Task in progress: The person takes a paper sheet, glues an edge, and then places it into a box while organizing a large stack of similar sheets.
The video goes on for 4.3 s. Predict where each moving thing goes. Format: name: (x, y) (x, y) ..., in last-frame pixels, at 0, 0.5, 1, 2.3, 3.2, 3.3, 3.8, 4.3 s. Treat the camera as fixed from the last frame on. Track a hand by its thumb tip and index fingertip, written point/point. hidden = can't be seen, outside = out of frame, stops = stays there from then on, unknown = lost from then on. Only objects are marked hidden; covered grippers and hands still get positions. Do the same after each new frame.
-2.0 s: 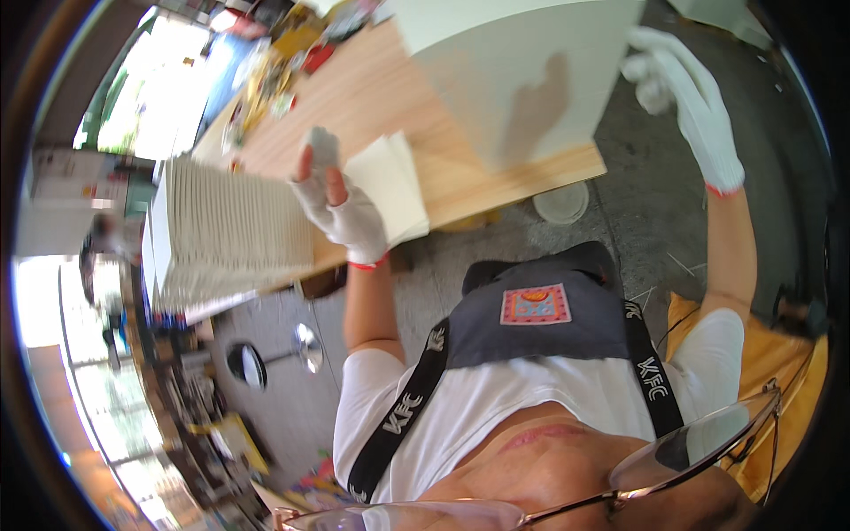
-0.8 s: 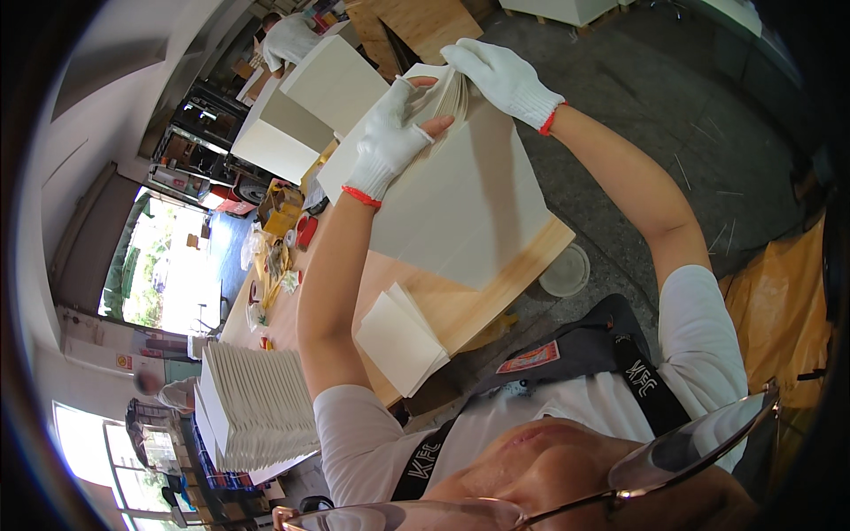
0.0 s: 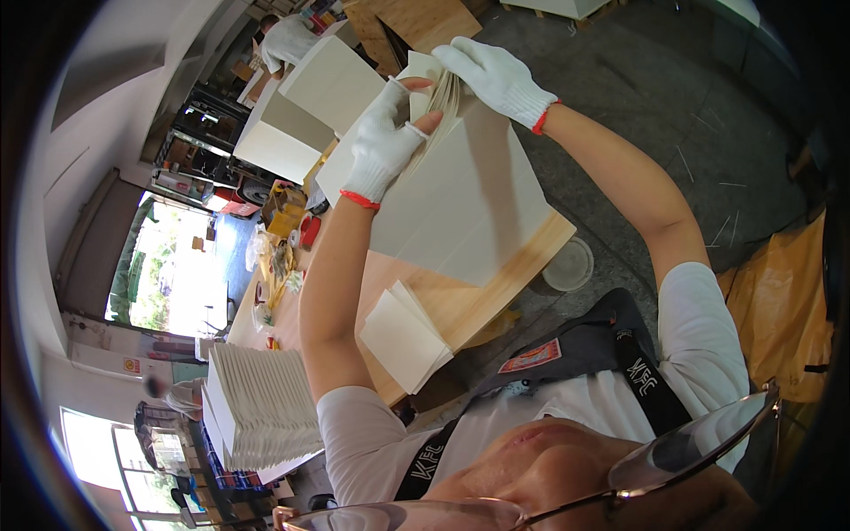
left hand: (440, 115)/(428, 86) (423, 111)/(425, 84) (433, 113)/(427, 83) (434, 118)/(437, 79) (449, 111)/(439, 81) (448, 113)/(437, 82) (434, 100)/(430, 74) (445, 110)/(441, 90)
right hand: (444, 54)/(455, 66) (442, 55)/(453, 67) (444, 61)/(467, 67) (462, 94)/(494, 94) (449, 64)/(457, 72) (456, 66)/(450, 67) (451, 63)/(461, 74) (453, 68)/(461, 72)

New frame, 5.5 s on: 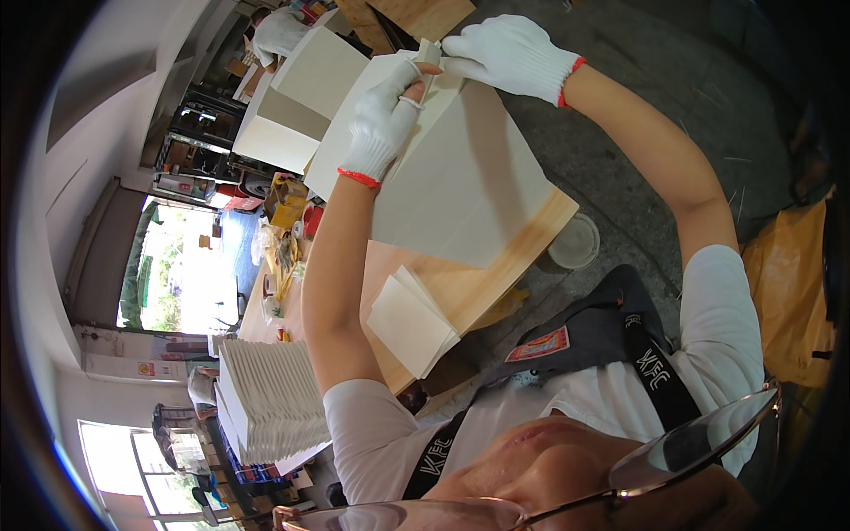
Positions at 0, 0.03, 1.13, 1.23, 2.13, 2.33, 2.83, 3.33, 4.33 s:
bunch of white paper sheets: (368, 113) (368, 113) (360, 124) (375, 130) (349, 316) (385, 322) (409, 320) (408, 321) (404, 328)
left hand: (422, 89)/(431, 72) (422, 88)/(431, 73) (442, 110)/(420, 57) (480, 176)/(459, 114) (390, 356)/(380, 348) (409, 348)/(399, 344) (423, 345)/(424, 339) (429, 353)/(426, 348) (411, 110)/(405, 99)
right hand: (453, 63)/(467, 52) (450, 61)/(465, 53) (422, 69)/(420, 81) (435, 71)/(432, 82) (521, 250)/(494, 252) (522, 254)/(499, 263) (534, 244)/(513, 253) (557, 226)/(539, 234) (444, 79)/(489, 76)

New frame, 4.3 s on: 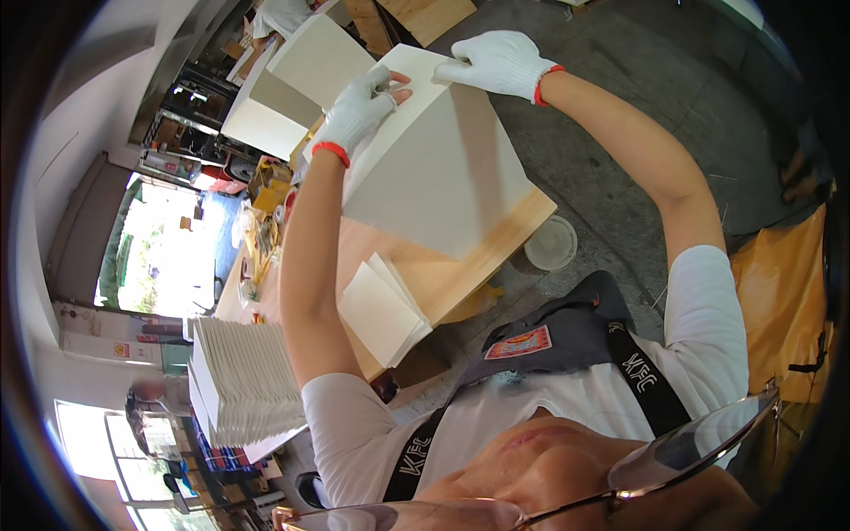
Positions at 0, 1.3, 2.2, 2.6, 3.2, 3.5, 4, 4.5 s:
left hand: (405, 97)/(401, 87) (428, 98)/(417, 72) (410, 90)/(412, 60) (408, 88)/(420, 78) (430, 100)/(422, 75) (422, 95)/(420, 62) (424, 80)/(416, 50) (414, 81)/(412, 53)
right hand: (440, 70)/(484, 72) (435, 38)/(447, 51) (440, 48)/(466, 55) (433, 49)/(449, 49) (437, 38)/(454, 58) (435, 41)/(457, 58) (437, 45)/(454, 61) (449, 69)/(478, 71)

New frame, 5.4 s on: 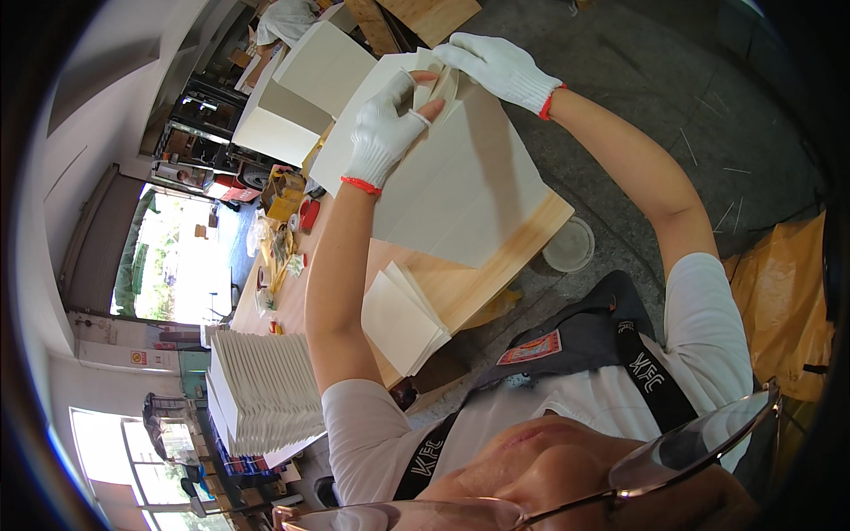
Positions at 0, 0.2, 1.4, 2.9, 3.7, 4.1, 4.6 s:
bunch of white paper sheets: (372, 115) (373, 115) (376, 115) (356, 280) (393, 316) (394, 316) (399, 322)
left hand: (437, 102)/(431, 81) (424, 91)/(423, 67) (437, 104)/(435, 82) (378, 333)/(356, 314) (415, 337)/(411, 336) (415, 345)/(416, 337) (354, 146)/(352, 127)
right hand: (443, 52)/(455, 63) (444, 52)/(454, 60) (449, 56)/(471, 69) (558, 149)/(542, 177) (542, 185)/(534, 212) (548, 176)/(537, 202) (484, 61)/(495, 58)

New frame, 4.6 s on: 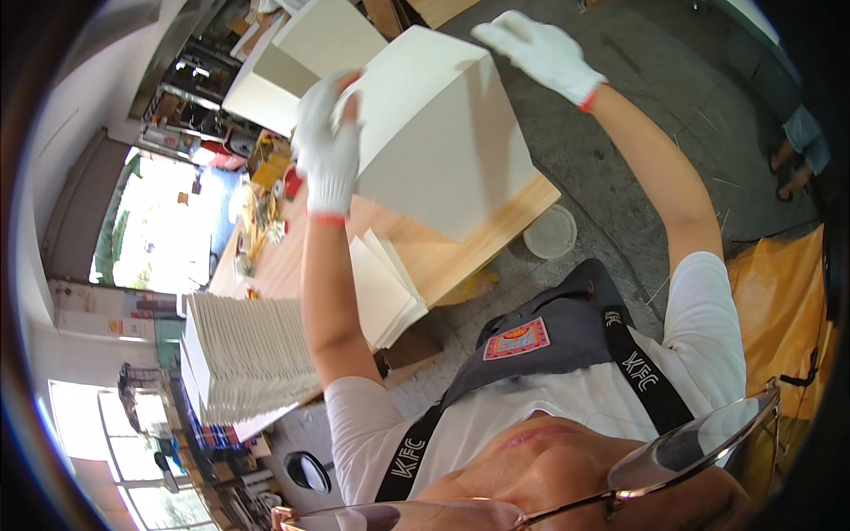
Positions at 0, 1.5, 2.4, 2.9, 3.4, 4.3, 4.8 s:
bunch of white paper sheets: (401, 82) (374, 86) stops
left hand: (346, 109)/(346, 90) (428, 78)/(420, 58) (427, 81)/(421, 58) (433, 87)/(424, 63) (414, 72)/(425, 58) (432, 88)/(434, 53) (428, 74)/(426, 49)
right hand: (482, 37)/(493, 38) (436, 18)/(451, 40) (438, 24)/(455, 40) (433, 28)/(450, 39) (456, 49)/(472, 41) (454, 27)/(475, 40) (454, 53)/(478, 50)

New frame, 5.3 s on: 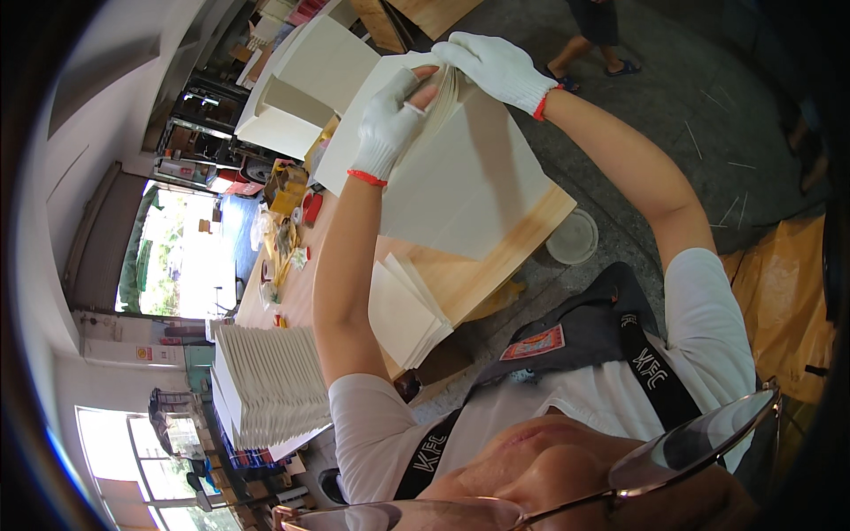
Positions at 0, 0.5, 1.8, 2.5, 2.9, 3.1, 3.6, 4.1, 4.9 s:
bunch of white paper sheets: (376, 115) (378, 114) (377, 116) (378, 114) (380, 113) (378, 115) (374, 123) (431, 188) (387, 309)
left hand: (438, 95)/(431, 70) (430, 93)/(425, 65) (449, 103)/(436, 85) (444, 102)/(444, 73) (442, 101)/(445, 84) (450, 104)/(446, 85) (442, 100)/(432, 65) (380, 259)/(415, 224) (403, 331)/(398, 325)
right hand: (443, 51)/(451, 59) (447, 56)/(450, 57) (450, 53)/(464, 63) (464, 50)/(474, 65) (465, 64)/(473, 66) (466, 64)/(477, 70) (441, 60)/(431, 79) (525, 93)/(510, 103) (498, 205)/(474, 210)

